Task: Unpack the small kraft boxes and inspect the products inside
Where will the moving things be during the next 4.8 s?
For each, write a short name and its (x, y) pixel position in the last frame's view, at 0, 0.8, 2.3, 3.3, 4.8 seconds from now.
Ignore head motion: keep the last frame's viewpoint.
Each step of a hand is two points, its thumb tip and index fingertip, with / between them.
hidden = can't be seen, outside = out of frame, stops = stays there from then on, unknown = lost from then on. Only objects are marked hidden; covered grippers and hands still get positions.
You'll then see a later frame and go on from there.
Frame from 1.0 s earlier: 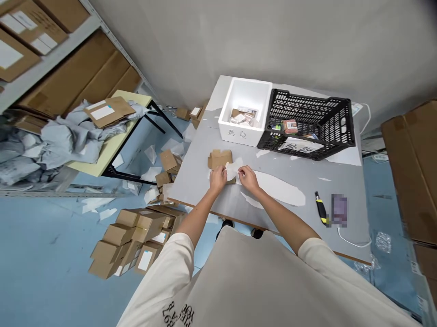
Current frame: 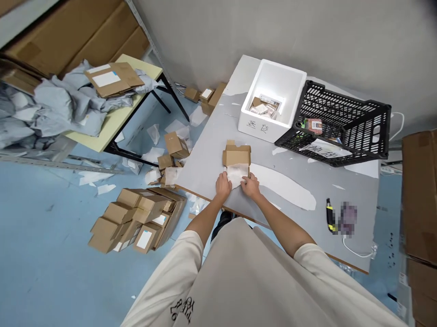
open kraft box with paper lining: (237, 161) (168, 175) hidden hidden hidden
white wrapping sheet: (236, 175) (168, 193) hidden hidden hidden
small kraft box: hidden hidden (90, 224) (84, 218) (212, 166)
left hand: (230, 182)/(228, 175) (171, 204)/(166, 201) (98, 244)/(94, 241) (90, 234)/(82, 231) (147, 202)/(144, 193)
right hand: (242, 182)/(242, 178) (183, 198)/(180, 190) (105, 234)/(102, 233) (92, 227)/(90, 224) (152, 192)/(149, 189)

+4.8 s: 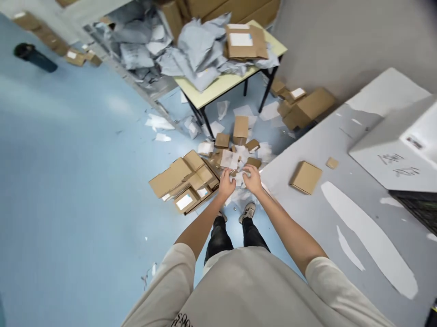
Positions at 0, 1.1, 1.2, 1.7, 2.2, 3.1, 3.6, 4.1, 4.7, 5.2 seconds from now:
small kraft box: (306, 177) (306, 177) (306, 177) (306, 177) (306, 177) (306, 177) (306, 177) (306, 177) (306, 177) (325, 183)
small kraft box: (194, 161) (175, 166) (177, 163) (240, 149) (286, 167) (300, 168) stops
small kraft box: hidden hidden hidden hidden hidden (199, 173) (190, 160) (193, 160) (265, 156) (288, 163)
left hand: (233, 180)/(234, 170) (180, 181)/(177, 175) (182, 179)/(179, 173) (233, 172)/(233, 160) (276, 186)/(285, 173) (202, 178)/(202, 169) (191, 175)/(191, 167) (193, 170)/(191, 164) (261, 167)/(255, 153) (285, 173)/(285, 158)
right hand: (245, 174)/(242, 169) (182, 178)/(181, 173) (184, 176)/(183, 171) (239, 171)/(239, 165) (286, 190)/(286, 182) (215, 175)/(213, 169) (199, 165)/(200, 161) (201, 162)/(204, 161) (276, 172)/(275, 167) (319, 198)/(325, 190)

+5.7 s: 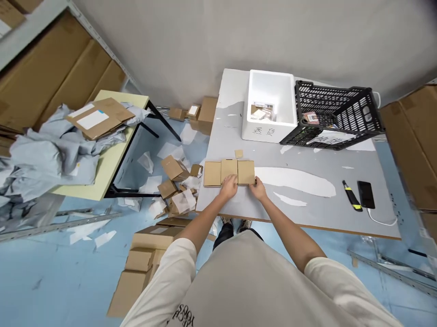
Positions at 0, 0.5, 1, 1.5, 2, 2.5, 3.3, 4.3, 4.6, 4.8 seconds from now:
small kraft box: (246, 173) (249, 173) (288, 182) (313, 193) (336, 195) (344, 192) (340, 183) (339, 185) (330, 189) (326, 191)
left hand: (234, 185)/(238, 176) (256, 187)/(257, 180) (293, 195)/(290, 184) (318, 192)/(307, 182) (341, 193)/(333, 186) (347, 190)/(342, 184) (342, 182)/(335, 175) (341, 183)/(338, 182) (331, 193)/(328, 188) (325, 194)/(321, 187)
right hand: (251, 184)/(252, 177) (260, 182)/(260, 178) (308, 189)/(307, 183) (336, 196)/(332, 190) (355, 195)/(352, 190) (364, 193)/(362, 188) (368, 186)/(362, 180) (364, 189)/(358, 184) (356, 195)/(352, 193) (351, 198)/(348, 196)

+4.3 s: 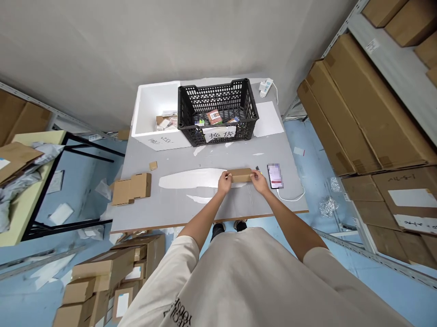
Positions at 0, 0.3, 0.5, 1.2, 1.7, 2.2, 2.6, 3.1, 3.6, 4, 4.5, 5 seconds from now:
small kraft box: (240, 175) (236, 181) (235, 184) (234, 178) (234, 179) (233, 180) (234, 181) (233, 181) (232, 181) (234, 183) (233, 185) (231, 181)
left hand: (231, 175)/(231, 174) (228, 186)/(226, 181) (225, 188)/(223, 182) (225, 176)/(221, 172) (223, 181)/(221, 175) (223, 182)/(222, 176) (223, 184)/(222, 178) (225, 186)/(222, 177) (224, 183)/(222, 178) (225, 196)/(221, 187) (226, 197)/(230, 187) (228, 200)/(229, 183)
right hand: (252, 176)/(251, 172) (249, 183)/(247, 182) (248, 186)/(247, 184) (244, 176)/(247, 171) (244, 179)/(246, 172) (244, 181)/(244, 174) (244, 182)/(244, 176) (242, 185)/(244, 175) (243, 176)/(243, 177) (243, 170)/(248, 173) (242, 175)/(247, 174) (244, 180)/(247, 178)

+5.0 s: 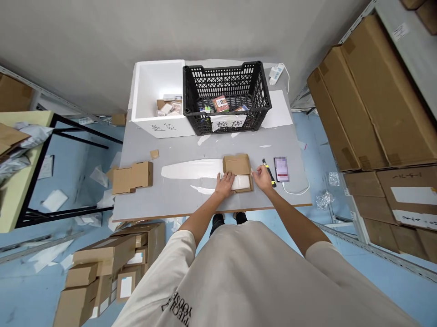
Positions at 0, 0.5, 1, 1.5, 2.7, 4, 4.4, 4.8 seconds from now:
small kraft box: (238, 173) (233, 171) (228, 171) (227, 173) (221, 170) (222, 172) (220, 171) (199, 165)
white wrapped packet: (242, 183) (233, 183) (227, 184) (254, 165) (257, 174) stops
white tissue-wrapped product: hidden hidden hidden (225, 183) (219, 183) (246, 177) stops
left hand: (235, 192)/(237, 175) (229, 193)/(230, 176) (222, 193)/(224, 177) (222, 193)/(224, 176) (216, 192)/(215, 176) (214, 196)/(216, 185) (211, 196)/(211, 187) (190, 188)/(190, 181)
right hand: (253, 172)/(256, 171) (241, 183)/(232, 180) (233, 185)/(228, 185) (258, 169)/(259, 165) (223, 184)/(223, 179) (250, 180)/(247, 177) (232, 190)/(228, 186) (209, 183)/(205, 180)

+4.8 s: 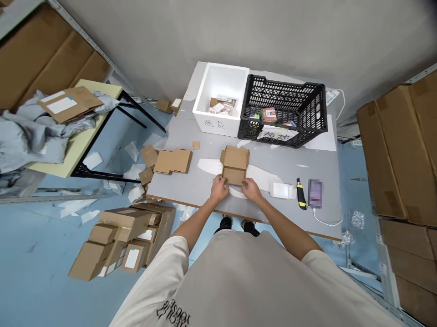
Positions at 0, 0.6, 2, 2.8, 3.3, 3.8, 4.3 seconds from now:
small kraft box: (235, 166) (219, 158) stops
white tissue-wrapped product: (279, 190) (279, 190) (282, 188) (260, 182) (258, 178) (256, 178) (261, 176)
left hand: (226, 186)/(227, 180) (211, 179)/(212, 172) (278, 192)/(280, 181) (256, 183)/(254, 174) (252, 189)/(257, 172) (251, 187)/(254, 175) (259, 190)/(257, 180)
right hand: (244, 186)/(241, 182) (230, 178)/(227, 174) (287, 194)/(289, 186) (273, 186)/(271, 182) (259, 191)/(259, 183) (260, 188)/(259, 182) (272, 189)/(270, 186)

